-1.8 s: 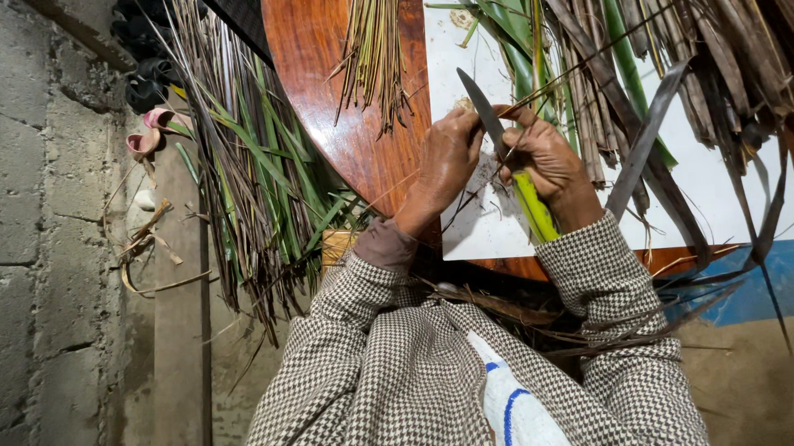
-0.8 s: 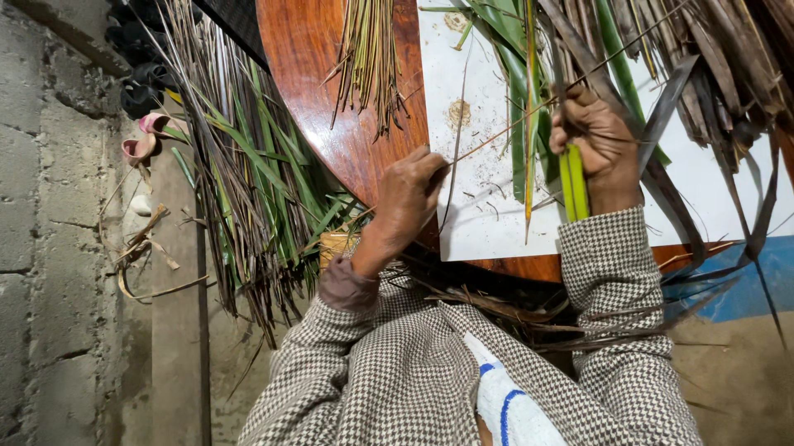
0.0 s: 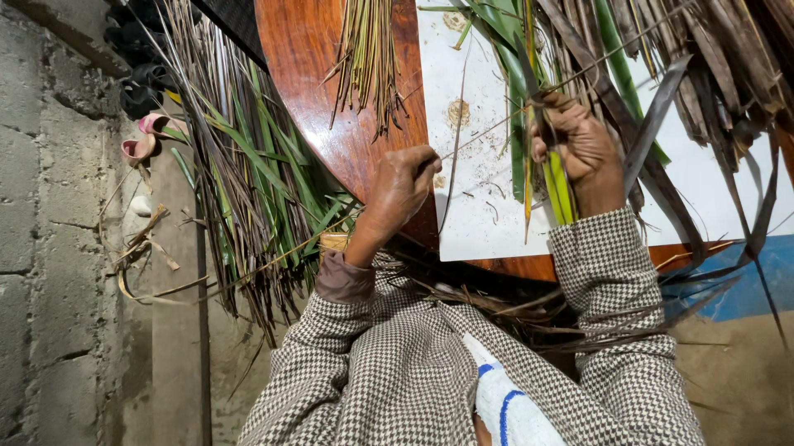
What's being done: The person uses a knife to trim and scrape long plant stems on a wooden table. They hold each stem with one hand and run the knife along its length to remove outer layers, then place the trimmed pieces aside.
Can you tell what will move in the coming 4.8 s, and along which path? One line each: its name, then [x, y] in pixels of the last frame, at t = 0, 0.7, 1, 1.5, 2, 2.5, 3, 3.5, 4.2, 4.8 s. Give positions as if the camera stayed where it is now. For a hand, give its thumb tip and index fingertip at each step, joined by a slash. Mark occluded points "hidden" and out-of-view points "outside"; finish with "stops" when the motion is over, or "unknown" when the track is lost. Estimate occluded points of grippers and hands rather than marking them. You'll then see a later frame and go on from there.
knife with lime-green handle: [548, 141] [544, 144] [521, 156] [516, 159] [520, 159] [518, 159] [536, 147] [504, 170] [511, 167] [519, 163]
long thin brown palm leaf rib: [452, 152] [422, 159] [475, 132] [489, 118] [490, 124] [486, 131] [436, 149] [437, 93] [483, 137] [479, 146]
left hand: [439, 166]/[440, 171] [402, 179]/[403, 180] [467, 144]/[466, 143] [487, 126]/[489, 124] [482, 134]/[483, 135] [482, 141]/[477, 140] [445, 153]/[445, 151] [429, 103]/[435, 100] [472, 142]/[476, 149] [467, 154]/[472, 159]
right hand: [543, 116]/[542, 96] [535, 115]/[538, 106] [512, 126]/[511, 115] [508, 132]/[505, 111] [511, 130]/[509, 113] [508, 132]/[508, 114] [530, 117]/[532, 108] [497, 143]/[489, 128] [501, 142]/[496, 122] [511, 136]/[505, 121]

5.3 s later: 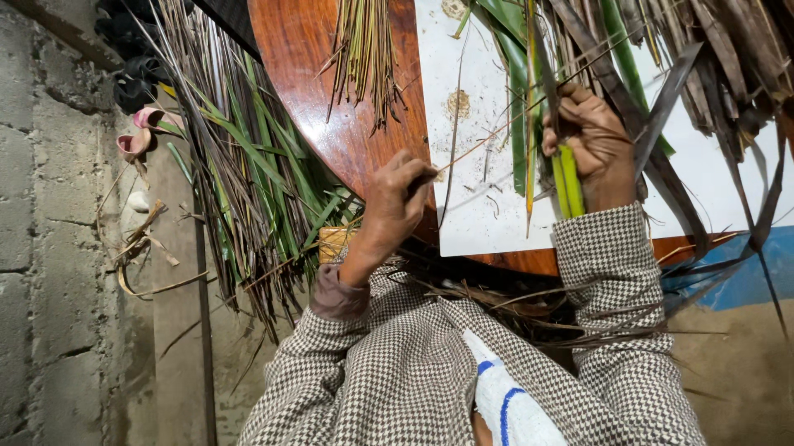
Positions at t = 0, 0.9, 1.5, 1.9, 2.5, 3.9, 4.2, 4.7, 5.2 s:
knife with lime-green handle: [558, 136] [524, 152] [551, 142] [530, 153] [509, 166] [518, 162] [530, 154] stops
long thin brown palm leaf rib: [452, 162] [489, 119] [448, 165] [469, 138] [475, 128] [487, 136] [486, 140] stops
left hand: [427, 181]/[432, 181] [490, 131]/[491, 129] [441, 176]/[441, 177] [466, 149]/[464, 147] [485, 133]/[490, 134] [488, 141]/[491, 144] [485, 146]/[486, 145] stops
right hand: [556, 102]/[557, 94] [514, 123]/[511, 112] [550, 108]/[550, 102] [523, 120]/[516, 111] [499, 142]/[492, 121] [509, 134]/[508, 120] [524, 123]/[522, 111] stops

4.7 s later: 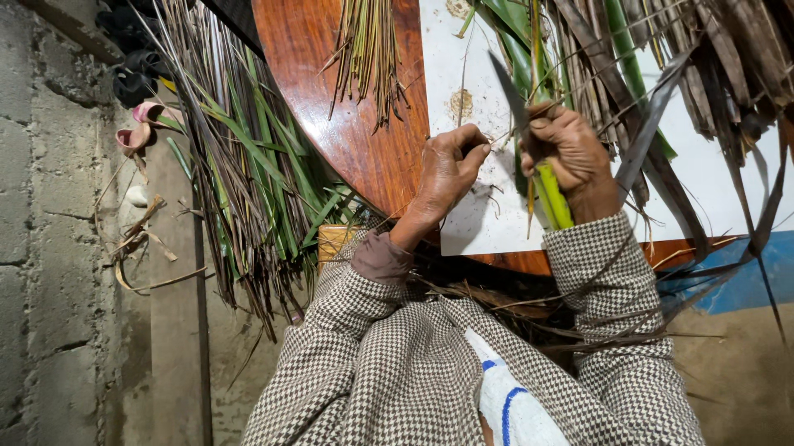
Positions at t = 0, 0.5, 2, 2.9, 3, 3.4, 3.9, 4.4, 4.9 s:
knife with lime-green handle: [535, 152] [534, 155] [561, 146] [525, 156] [521, 158] [519, 159] [543, 150] [522, 163] [538, 153]
long thin brown palm leaf rib: [491, 141] [488, 140] [420, 197] [498, 121] [496, 120] [495, 122] [494, 139] [499, 130] [486, 149]
left hand: [489, 148]/[492, 146] [488, 146]/[489, 144] [402, 212]/[404, 215] [498, 127]/[500, 127] [500, 125]/[503, 122] [498, 129]/[505, 122] [490, 147]/[492, 146] [499, 140]/[501, 140] [486, 153]/[485, 156]
right hand: [528, 123]/[529, 111] [527, 126]/[526, 115] [559, 115]/[557, 99] [521, 128]/[521, 106] [516, 130]/[515, 107] [514, 130]/[511, 112] [536, 118]/[536, 107] [512, 137]/[509, 121] [532, 123]/[528, 113]

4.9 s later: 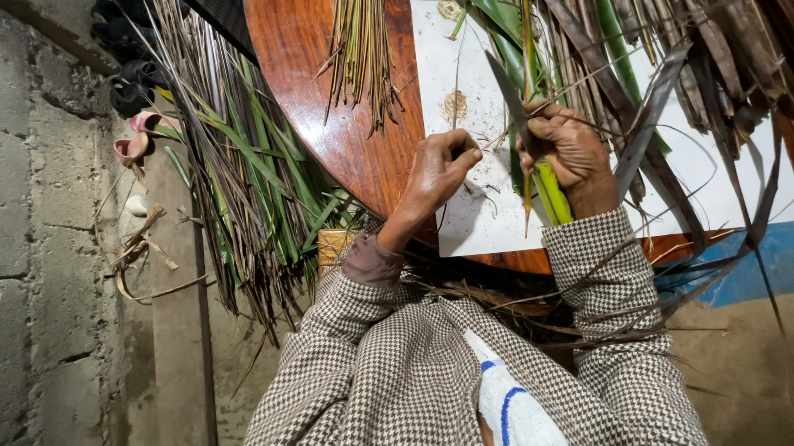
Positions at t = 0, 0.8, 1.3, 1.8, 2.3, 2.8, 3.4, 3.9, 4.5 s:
knife with lime-green handle: [533, 151] [552, 146] [520, 159] [535, 151] [535, 150] [512, 160] [528, 153] [536, 152] [546, 145]
long thin brown palm leaf rib: [481, 149] [433, 174] [475, 141] [470, 154] [487, 132] [484, 121] [490, 137] [469, 156] [451, 179]
left hand: [481, 153]/[481, 156] [417, 189]/[417, 194] [472, 143]/[470, 156] [464, 155]/[464, 171] [482, 139]/[482, 139] [484, 126]/[491, 124] [485, 135]/[486, 142] [461, 157]/[462, 162] [446, 188]/[444, 192]
right hand: [526, 122]/[522, 111] [541, 112]/[543, 100] [513, 132]/[506, 116] [529, 120]/[525, 111] [531, 117]/[530, 104] [504, 131]/[500, 115] [521, 126]/[519, 115] [529, 121]/[526, 108] [538, 115]/[539, 102]

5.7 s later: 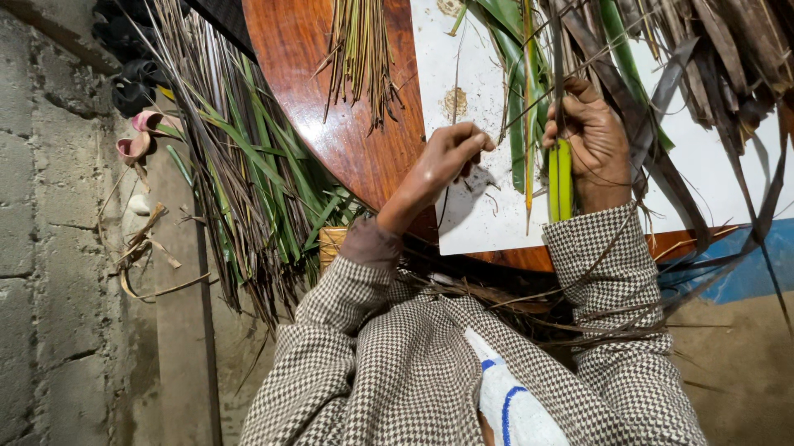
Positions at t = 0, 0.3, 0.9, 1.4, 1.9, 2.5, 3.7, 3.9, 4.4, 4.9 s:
knife with lime-green handle: [560, 130] [560, 129] [517, 155] [519, 154] [518, 155] [517, 154] [549, 142] [548, 142] [541, 142] [548, 134]
long thin brown palm leaf rib: [496, 136] [503, 132] [489, 118] [495, 119] [493, 119] [492, 120] [474, 157] [474, 161] [519, 112] [523, 127]
left hand: [481, 137]/[488, 149] [502, 138]/[501, 147] [499, 114]/[491, 119] [492, 124]/[492, 122] [500, 125]/[495, 122] [511, 122]/[508, 106] [471, 163]/[467, 161] [471, 169]/[470, 165] [518, 111]/[522, 119] [530, 139]/[540, 143]
right hand: [563, 98]/[559, 79] [563, 98]/[562, 77] [510, 137]/[502, 104] [511, 135]/[506, 113] [511, 138]/[506, 114] [508, 134]/[506, 114] [539, 116]/[542, 99] [536, 116]/[538, 100] [533, 117]/[532, 99] [539, 105]/[543, 90]

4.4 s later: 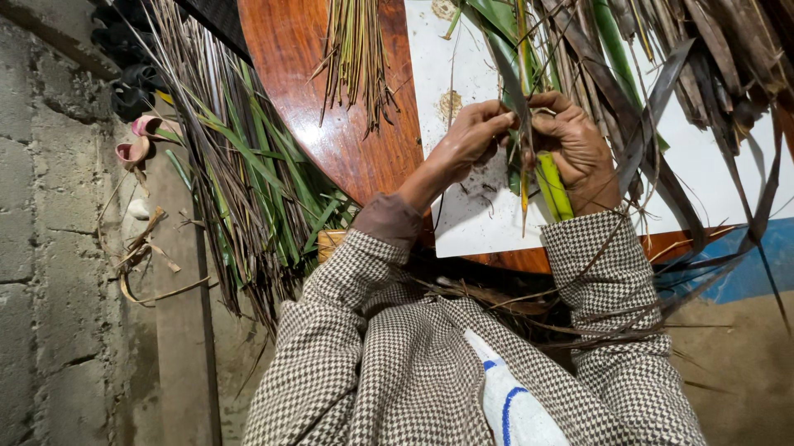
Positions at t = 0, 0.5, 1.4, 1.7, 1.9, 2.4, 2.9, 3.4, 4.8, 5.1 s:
knife with lime-green handle: [536, 145] [542, 137] [548, 139] [565, 132] [528, 154] [562, 135] [580, 124] [564, 129] [590, 124] [544, 147]
long thin brown palm leaf rib: [514, 115] [517, 130] [515, 116] [496, 129] [502, 114] [493, 132] [492, 134] [495, 133] [488, 144] [497, 133]
left hand: [512, 114]/[516, 122] [524, 142]/[535, 146] [508, 110]/[512, 120] [489, 127]/[492, 138] [497, 113]/[497, 126] [488, 127]/[491, 140] [487, 134]/[488, 146] [488, 134]/[489, 147] [483, 146]/[482, 156] [494, 136]/[492, 149]
right hand: [527, 120]/[526, 102] [533, 108]/[537, 93] [538, 113]/[537, 83] [558, 107]/[550, 69] [517, 130]/[506, 104] [562, 100]/[548, 100] [580, 94]/[586, 67] [568, 88]/[557, 72] [606, 83]/[584, 64] [535, 109]/[523, 97]

